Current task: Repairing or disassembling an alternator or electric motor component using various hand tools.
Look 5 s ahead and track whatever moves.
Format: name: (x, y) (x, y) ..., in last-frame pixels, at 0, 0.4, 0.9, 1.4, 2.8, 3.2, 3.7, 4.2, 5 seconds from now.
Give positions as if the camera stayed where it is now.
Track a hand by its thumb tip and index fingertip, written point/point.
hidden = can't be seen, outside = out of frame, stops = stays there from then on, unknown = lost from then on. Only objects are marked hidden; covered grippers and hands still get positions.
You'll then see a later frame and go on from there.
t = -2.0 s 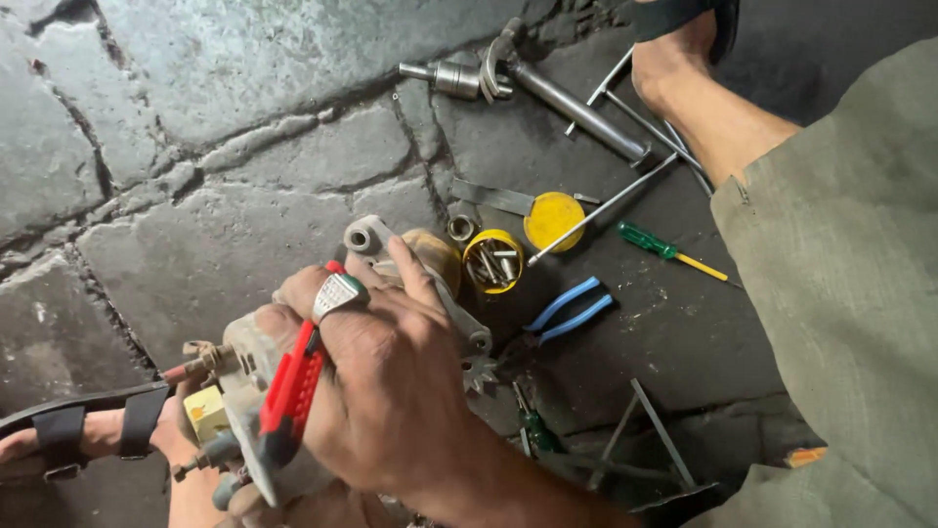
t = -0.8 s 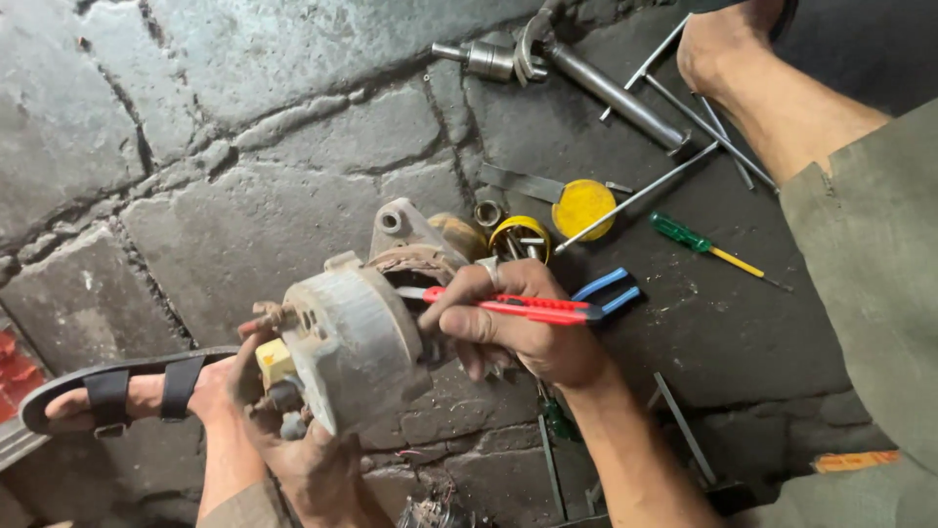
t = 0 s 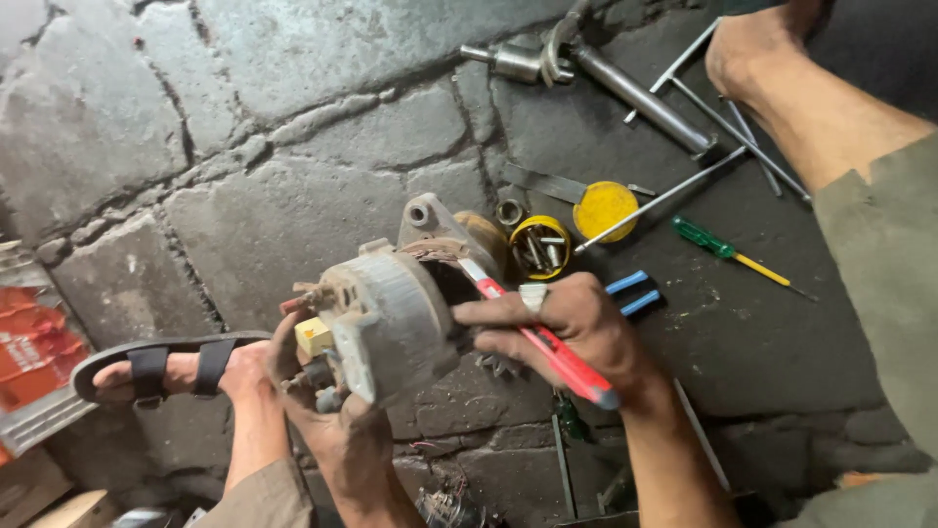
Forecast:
red utility knife: (538, 336) (551, 355) (541, 326) (542, 294) (536, 325) (541, 316) (525, 301) (531, 272) (512, 253)
grey metal alternator rear housing: (378, 329) (391, 324) (394, 320) (395, 327) (386, 323) (392, 318) (387, 322) (388, 324) (407, 325)
left hand: (370, 395)/(295, 312) (375, 394)/(298, 307) (376, 386)/(306, 308) (373, 404)/(311, 307) (433, 387)/(317, 302) (422, 370)/(314, 315) (416, 384)/(315, 329) (431, 392)/(327, 331) (461, 397)/(366, 327)
right hand: (482, 342)/(472, 307) (499, 373)/(486, 340) (480, 326)/(466, 300) (484, 291)/(471, 279) (540, 286)/(485, 253) (528, 289)/(484, 257) (475, 356)/(462, 276) (475, 293)/(462, 247) (464, 247)/(450, 231)

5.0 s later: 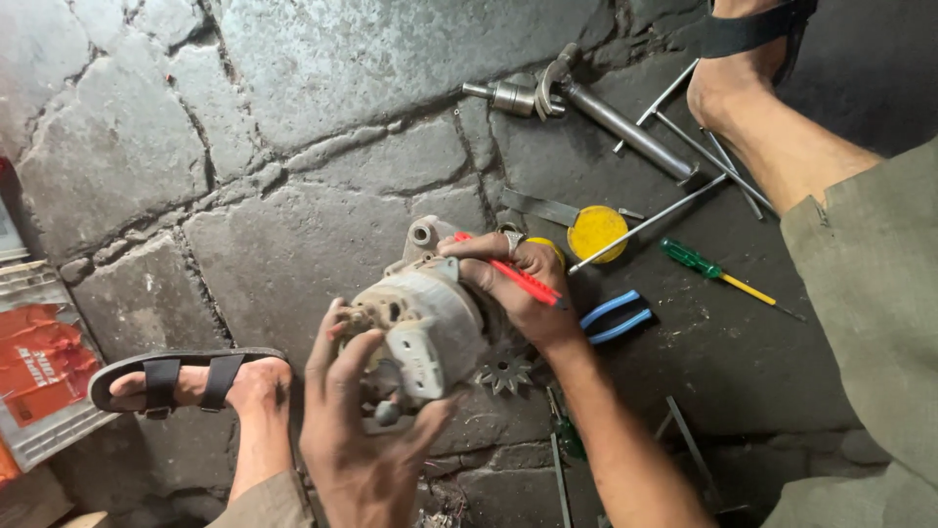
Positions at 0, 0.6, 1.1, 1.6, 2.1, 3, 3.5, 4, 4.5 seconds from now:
red utility knife: (507, 271) (582, 259) (625, 392) (557, 463) (540, 451) (548, 450) (544, 454) (546, 456) (558, 459)
grey metal alternator rear housing: (413, 331) (446, 327) (454, 326) (444, 368) (435, 374) (439, 361) stops
left hand: (459, 398)/(378, 330) (499, 371)/(417, 322) (491, 382)/(426, 315) (478, 425)/(421, 339) (467, 435)/(437, 346) (467, 436)/(445, 334) (473, 442)/(435, 331) (478, 437)/(429, 328) (486, 423)/(423, 325)
right hand: (465, 266)/(453, 251) (589, 239)/(534, 231) (617, 372)/(569, 327) (513, 410)/(523, 379) (516, 407)/(516, 381) (524, 418)/(523, 397) (522, 423)/(519, 398) (523, 427)/(518, 402) (521, 435)/(515, 409)

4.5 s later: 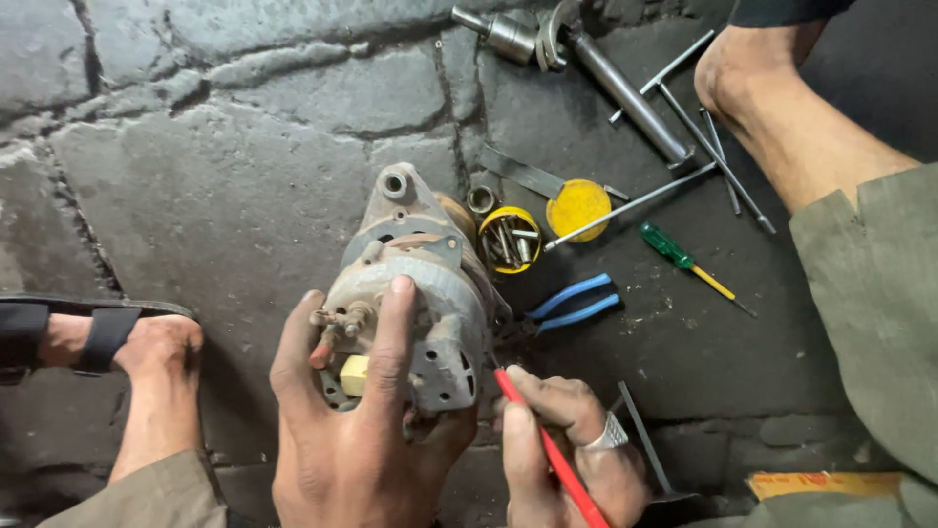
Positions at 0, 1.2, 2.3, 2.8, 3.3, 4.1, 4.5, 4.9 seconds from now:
left hand: (465, 407)/(402, 289) (393, 424)/(377, 300) (438, 399)/(348, 291) (438, 388)/(344, 292) (441, 385)/(339, 293) (446, 382)/(338, 296) stops
right hand: (504, 420)/(502, 391) (529, 402)/(524, 378) (523, 406)/(521, 381) (531, 400)/(526, 379) stops

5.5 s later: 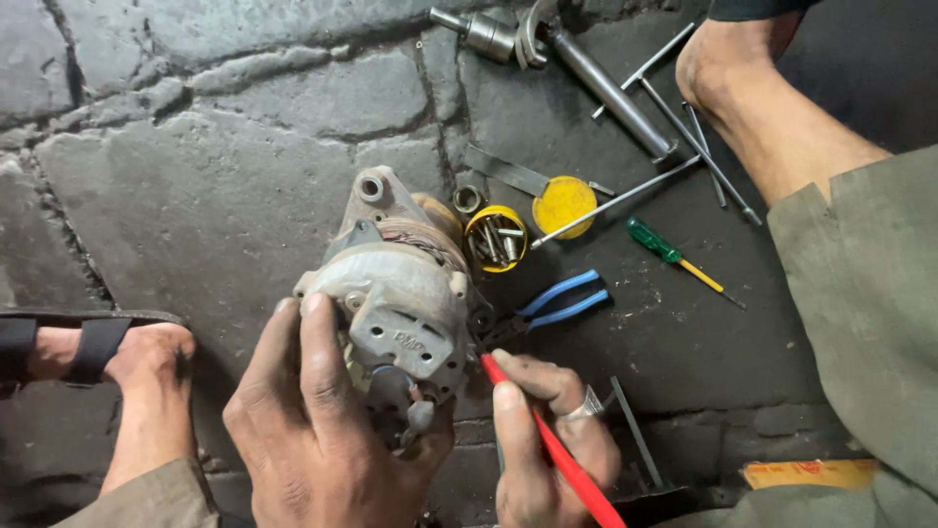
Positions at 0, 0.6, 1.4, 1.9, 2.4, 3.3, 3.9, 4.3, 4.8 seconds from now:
red utility knife: (550, 440) (559, 443) (557, 436) (552, 438) (576, 410) (607, 385) (593, 385) (599, 384) (601, 379)
grey metal alternator rear housing: (387, 326) (383, 323) (381, 329) (380, 326) (389, 335) (408, 325) (403, 324) stops
left hand: (424, 383)/(308, 296) (427, 381)/(308, 298) (433, 401)/(356, 301) (441, 409)/(397, 303) (460, 418)/(359, 300) (423, 366)/(338, 279) (420, 370)/(345, 275) (418, 370)/(345, 273) (418, 370)/(354, 269)
right hand: (516, 403)/(509, 383) (518, 392)/(511, 370) (518, 393)/(510, 373) (513, 396)/(510, 367) (519, 358)/(521, 342) (514, 346)/(517, 309) (507, 339)/(496, 308) (505, 335)/(497, 304) (507, 331)/(499, 302)

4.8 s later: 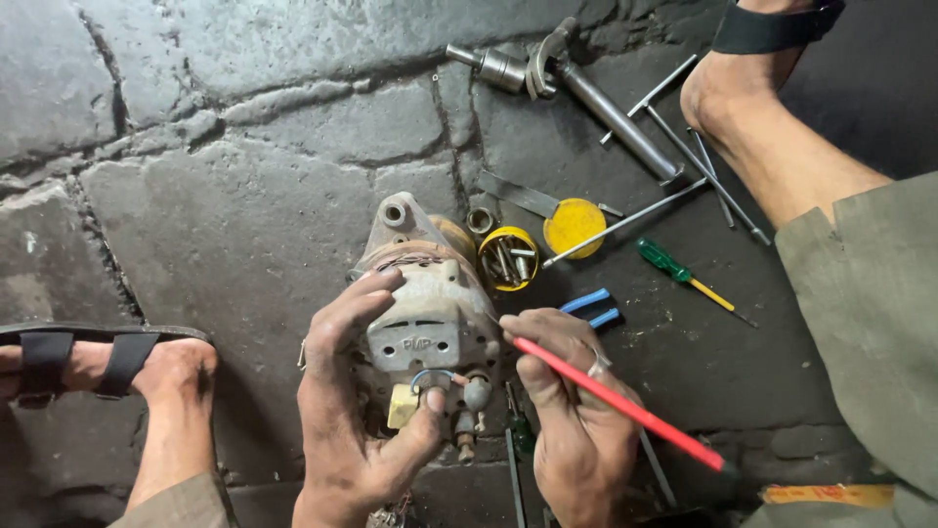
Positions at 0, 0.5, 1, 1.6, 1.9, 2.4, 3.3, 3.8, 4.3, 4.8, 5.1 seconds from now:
red utility knife: (613, 399) (616, 403) (616, 395) (604, 384) (610, 401) (616, 410) (607, 393) (604, 369) (598, 350) (604, 353) (601, 340)

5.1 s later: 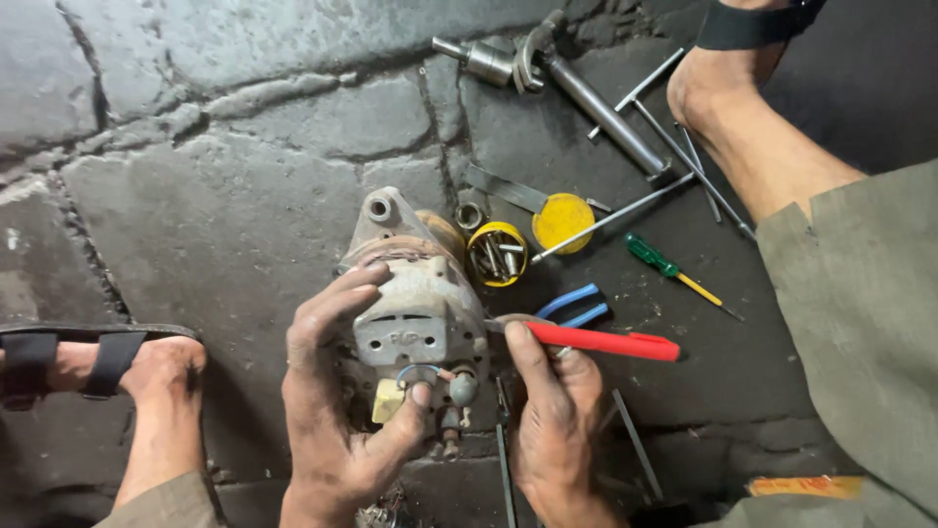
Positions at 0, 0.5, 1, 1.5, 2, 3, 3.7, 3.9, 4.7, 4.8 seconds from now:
red utility knife: (591, 339) (595, 343) (604, 345) (602, 335) (594, 335) (591, 346) (585, 375) (587, 375) (602, 377) (591, 364)

